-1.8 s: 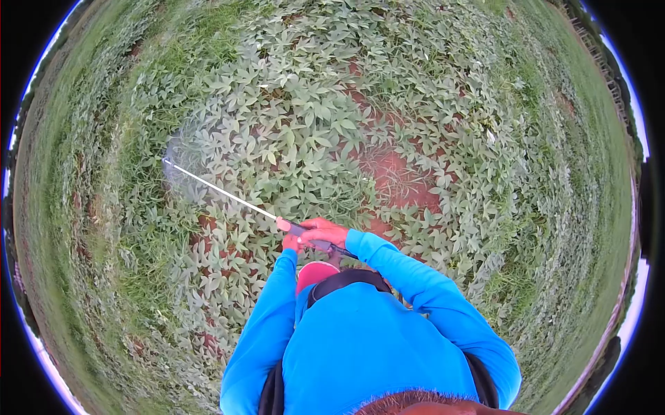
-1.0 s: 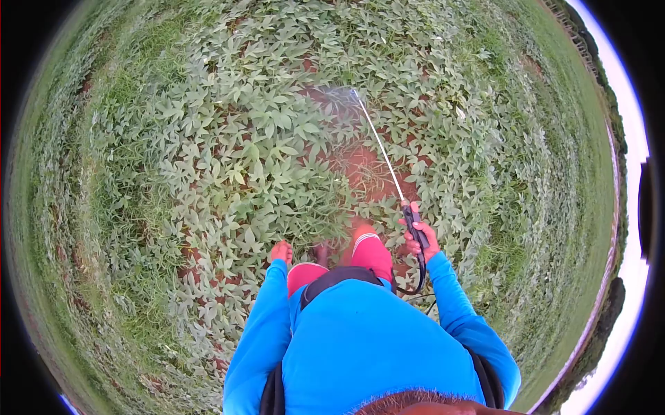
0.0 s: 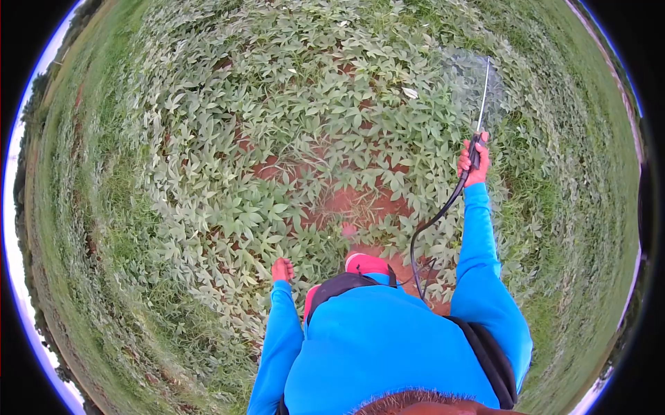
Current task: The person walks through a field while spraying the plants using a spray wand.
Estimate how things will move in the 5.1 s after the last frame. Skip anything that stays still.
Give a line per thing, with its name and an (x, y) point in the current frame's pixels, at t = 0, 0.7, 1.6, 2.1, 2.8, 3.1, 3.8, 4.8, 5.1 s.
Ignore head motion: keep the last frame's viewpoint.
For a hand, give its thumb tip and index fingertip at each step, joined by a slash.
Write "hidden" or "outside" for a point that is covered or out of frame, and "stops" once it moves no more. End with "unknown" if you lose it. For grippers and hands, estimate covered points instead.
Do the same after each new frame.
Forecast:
metal spray wand with black handle: (481, 115) (324, 143) (127, 202) (164, 137) (313, 18) outside (280, 3) (111, 84) (117, 67)
left hand: (279, 256)/(287, 260) (265, 257)/(275, 260) (212, 232)/(221, 233) (218, 231)/(227, 233) (218, 169)/(225, 173) (211, 128)/(218, 133) (204, 147)/(212, 151) (166, 123)/(173, 124) (169, 129)/(175, 131)
right hand: (479, 144)/(467, 142) (369, 186)/(356, 191) (147, 197)/(154, 204) (185, 140)/(189, 149) (326, 37)/(314, 42) (364, 7)/(353, 10) (293, 16)/(286, 24) (123, 76)/(128, 80) (127, 62)/(131, 66)

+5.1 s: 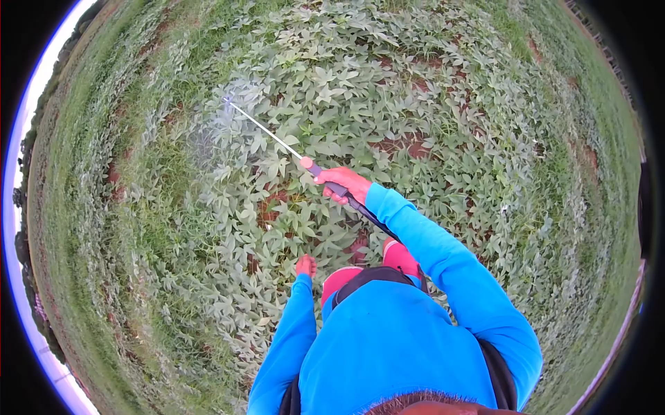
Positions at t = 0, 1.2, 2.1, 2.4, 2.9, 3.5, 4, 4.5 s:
metal spray wand with black handle: (288, 148) (557, 165) (506, 102) (452, 77) (349, 18) outside (459, 19) (526, 38)
left hand: (306, 253)/(313, 259) (574, 89)/(606, 129) (549, 54)/(577, 89) (501, 35)/(520, 64) outside outside (384, 30)/(391, 39) (397, 47)/(395, 55)
right hand: (323, 180)/(323, 186) (556, 186)/(548, 176) (515, 136)/(503, 133) (479, 113)/(467, 115) (391, 35)/(384, 44) (393, 7)/(390, 15) (476, 35)/(467, 39) (526, 47)/(519, 44)

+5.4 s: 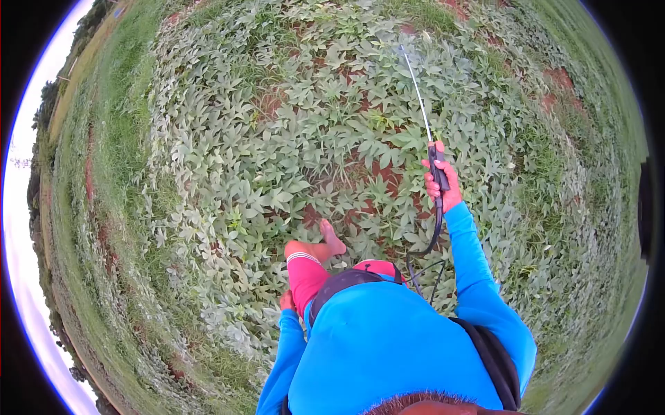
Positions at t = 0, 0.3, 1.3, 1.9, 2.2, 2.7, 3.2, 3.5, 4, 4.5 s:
metal spray wand with black handle: (425, 118) (337, 138) (136, 197) (200, 116) (257, 60) outside outside (267, 9) (169, 69) (129, 91)
left hand: (288, 288)/(294, 290) (286, 269)/(293, 272) (233, 239)/(242, 241) (237, 215)/(245, 218) (238, 183)/(245, 188) (230, 124)/(236, 129) (219, 150)/(225, 153) (220, 142)/(227, 144) (210, 118)/(215, 120) (186, 118)/(192, 118)
right hand: (439, 162)/(425, 163) (367, 183)/(358, 185) (152, 201)/(161, 205) (220, 130)/(226, 135) (275, 79)/(275, 88) (363, 6)/(352, 10) outside/(321, 0) (281, 22)/(277, 29) (187, 59)/(191, 66) (140, 83)/(145, 89)

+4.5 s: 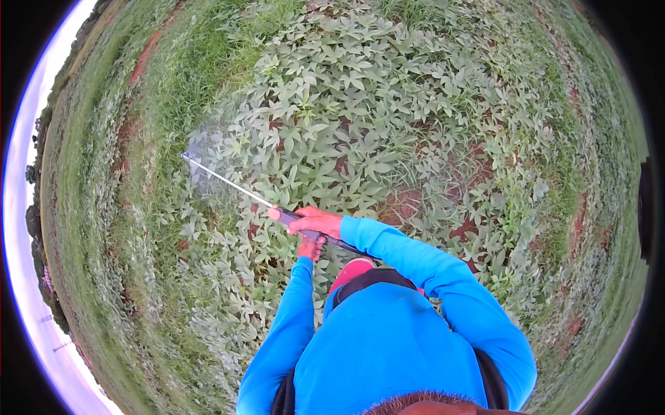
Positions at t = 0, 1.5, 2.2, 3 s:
metal spray wand with black handle: (253, 196) (585, 168) (543, 107) (378, 2)
left hand: (312, 235)/(318, 240) (409, 134)/(409, 142) (379, 140)/(381, 146) (375, 75)/(378, 81)
right hand: (292, 230)/(293, 228) (579, 183)/(573, 178) (544, 141)/(539, 139) (425, 18)/(417, 25)

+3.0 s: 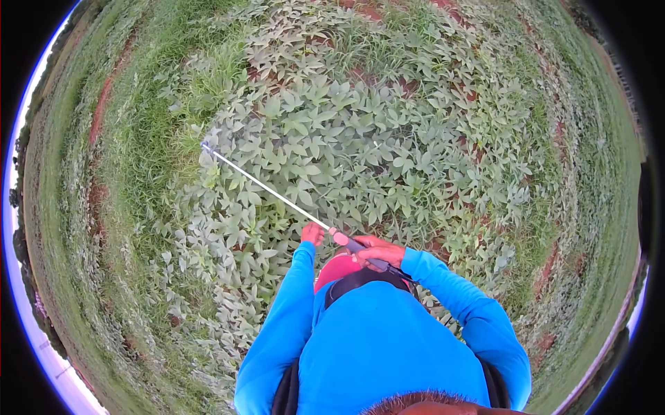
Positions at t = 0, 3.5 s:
metal spray wand with black handle: (298, 210) outside
left hand: (317, 223)/(321, 226) (321, 58)/(324, 64)
right hand: (359, 258)/(350, 252) (344, 3)/(339, 14)

